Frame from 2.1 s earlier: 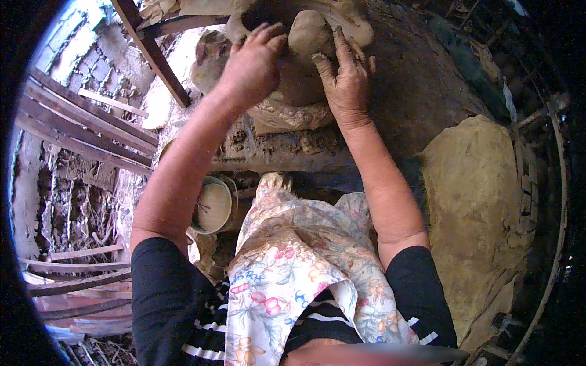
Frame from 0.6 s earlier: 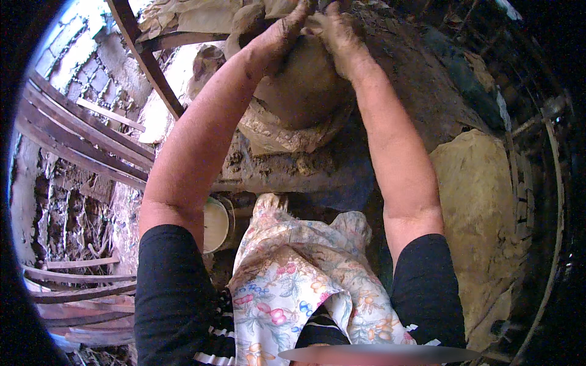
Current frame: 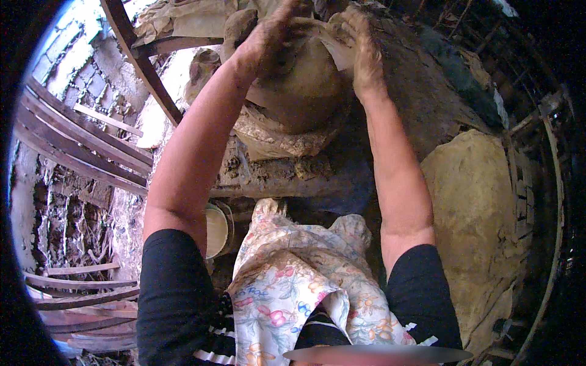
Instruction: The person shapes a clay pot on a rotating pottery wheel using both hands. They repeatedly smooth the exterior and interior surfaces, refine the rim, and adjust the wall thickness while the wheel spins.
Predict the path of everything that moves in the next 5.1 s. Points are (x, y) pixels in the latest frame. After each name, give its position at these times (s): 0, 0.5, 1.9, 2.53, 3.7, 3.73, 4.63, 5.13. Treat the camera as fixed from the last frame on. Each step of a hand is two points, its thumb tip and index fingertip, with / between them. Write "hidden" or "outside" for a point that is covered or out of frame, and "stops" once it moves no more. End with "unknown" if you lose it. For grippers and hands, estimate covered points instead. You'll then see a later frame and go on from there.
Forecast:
left hand: outside/(310, 9) (302, 38)/(311, 38) (339, 28)/(344, 49) (347, 20)/(358, 47) (313, 21)/(319, 17) (312, 28)/(318, 21) (319, 41)/(328, 34) (290, 103)/(302, 99)
right hand: (357, 19)/(340, 11) (318, 49)/(329, 49) (336, 48)/(338, 42) (353, 44)/(345, 39) (355, 43)/(347, 34) (355, 43)/(347, 35) (342, 45)/(343, 34) (339, 44)/(334, 41)

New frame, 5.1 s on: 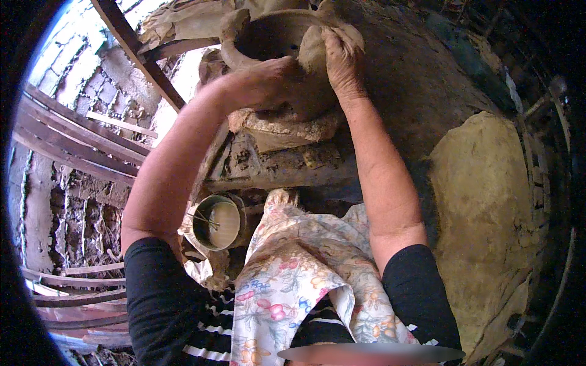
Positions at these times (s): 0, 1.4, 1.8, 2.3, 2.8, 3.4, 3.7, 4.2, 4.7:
left hand: (283, 94)/(295, 88) (287, 175)/(291, 171) (339, 150)/(341, 137) (468, 202)/(473, 188) (293, 194)/(296, 186) (229, 231)/(229, 227) (234, 230)/(233, 228) (228, 225)/(230, 224) (194, 61)/(198, 56)

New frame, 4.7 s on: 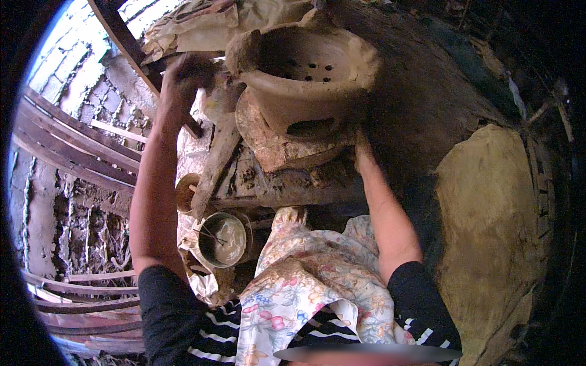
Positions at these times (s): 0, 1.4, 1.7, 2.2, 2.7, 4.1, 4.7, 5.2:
clay stove pot with three lugs: (304, 77) (303, 85) (297, 85) (287, 79) (287, 78) (304, 74) (304, 69) (295, 69)
round pottery wheel with clay-stained cover: (293, 145) (286, 146) (292, 144) (289, 140) (292, 139) (298, 138) (293, 135) (298, 131)
left hand: (204, 76)/(209, 71) (325, 51)/(341, 43) (351, 42)/(359, 38) (293, 57)/(306, 37) (274, 42)/(290, 42) outside/(340, 16) (349, 23)/(346, 29) (235, 143)/(239, 137)
right hand: (360, 127)/(356, 128) (335, 144)/(333, 144) (355, 128)/(346, 128) (343, 132)/(336, 136) (343, 130)/(339, 136) (352, 120)/(348, 122) (342, 129)/(341, 131) (347, 126)/(341, 130)

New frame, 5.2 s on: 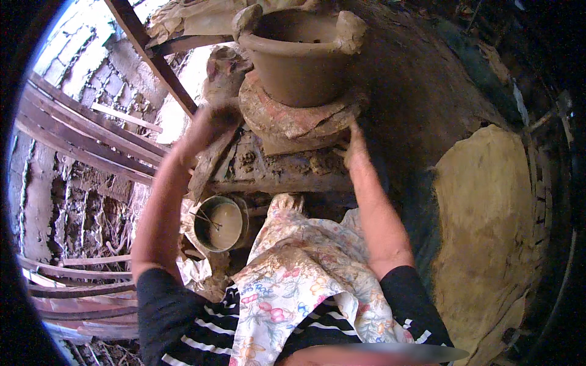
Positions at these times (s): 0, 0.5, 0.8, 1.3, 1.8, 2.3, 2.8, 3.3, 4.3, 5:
clay stove pot with three lugs: (299, 55) (311, 55) (312, 56) (303, 55) (303, 55) (304, 54) (302, 57) (300, 56) (301, 57) (296, 56)
left hand: (232, 127)/(237, 121) (228, 215)/(235, 215) (233, 223)/(235, 224) (198, 60)/(203, 59) (259, 13)/(259, 9) (261, 24)/(258, 7) (257, 15)/outside (252, 33)/(244, 10) (237, 7)/(234, 8) (222, 91)/(211, 82)
right hand: (349, 115)/(343, 120) (339, 117)/(342, 124) (335, 119)/(341, 126) (346, 114)/(339, 119) (350, 114)/(344, 119) (352, 114)/(345, 119) (354, 112)/(347, 117) (358, 107)/(349, 112) (353, 116)/(349, 119) (338, 109)/(349, 112)

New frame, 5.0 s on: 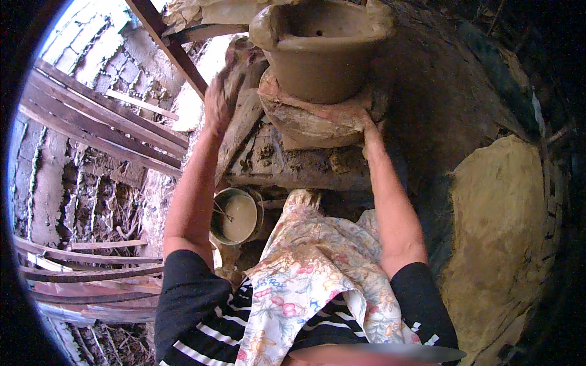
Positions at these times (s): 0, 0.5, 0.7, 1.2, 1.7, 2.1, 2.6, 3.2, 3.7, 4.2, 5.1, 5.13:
clay stove pot with three lugs: (320, 49) (322, 49) (323, 50) (323, 48) (324, 49) (324, 48) (322, 49) (326, 45) (326, 51) (331, 53) (341, 54) (340, 54)
left hand: (244, 83)/(231, 73) (283, 8)/(289, 6) (290, 15)/(283, 11) (262, 16)/(259, 17) (307, 41)/(307, 26) (278, 71)/(291, 33) (283, 38)/(262, 12) (297, 17)/(286, 0) (312, 49)/(306, 31) (375, 22)/(386, 13) (365, 65)/(363, 60) (368, 68)/(366, 64)
right hand: (362, 107)/(371, 110) (370, 106)/(378, 106) (370, 105)/(380, 105) (362, 111)/(379, 115) (361, 112)/(379, 116) (364, 111)/(380, 115) (368, 106)/(378, 107) (378, 104)/(382, 104) (362, 116)/(375, 116) (370, 109)/(380, 112) (380, 110)/(380, 111) (377, 111)/(379, 113)

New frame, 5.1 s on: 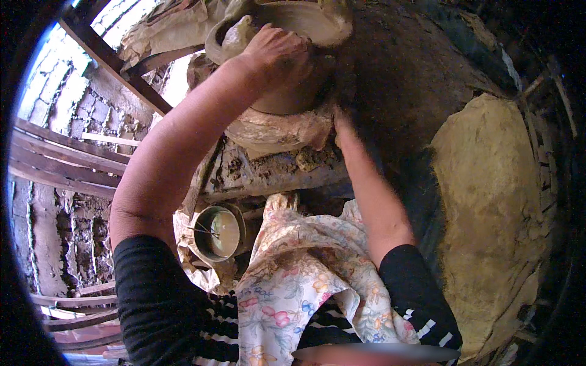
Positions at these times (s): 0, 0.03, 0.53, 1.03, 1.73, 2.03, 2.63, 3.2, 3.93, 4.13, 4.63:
clay stove pot with three lugs: (282, 53) (282, 53) (279, 65) (274, 61) (278, 64) (280, 63) (275, 68) (269, 70) (279, 63) (283, 61) (284, 59)
round pottery wheel with clay-stained cover: (279, 128) (279, 129) (280, 132) (272, 128) (271, 131) (271, 130) (271, 134) (269, 136) (275, 132) (277, 131) (282, 130)
left hand: (300, 58)/(298, 54) (304, 61)/(302, 58) outside/(334, 24) (251, 6)/outside (241, 15)/(236, 13) (228, 29)/(222, 19) (232, 21)/(226, 12) (212, 29)/(202, 18) (229, 15)/outside (230, 53)/(210, 15) (242, 33)/(220, 4)
right hand: (337, 99)/(340, 100) (334, 101)/(339, 102) (324, 110)/(325, 112) (323, 113)/(324, 115) (320, 114)/(327, 115) (314, 118)/(326, 112) (308, 127)/(315, 125) (305, 127)/(308, 126) (327, 114)/(326, 116) (331, 106)/(329, 109) (339, 102)/(334, 105)

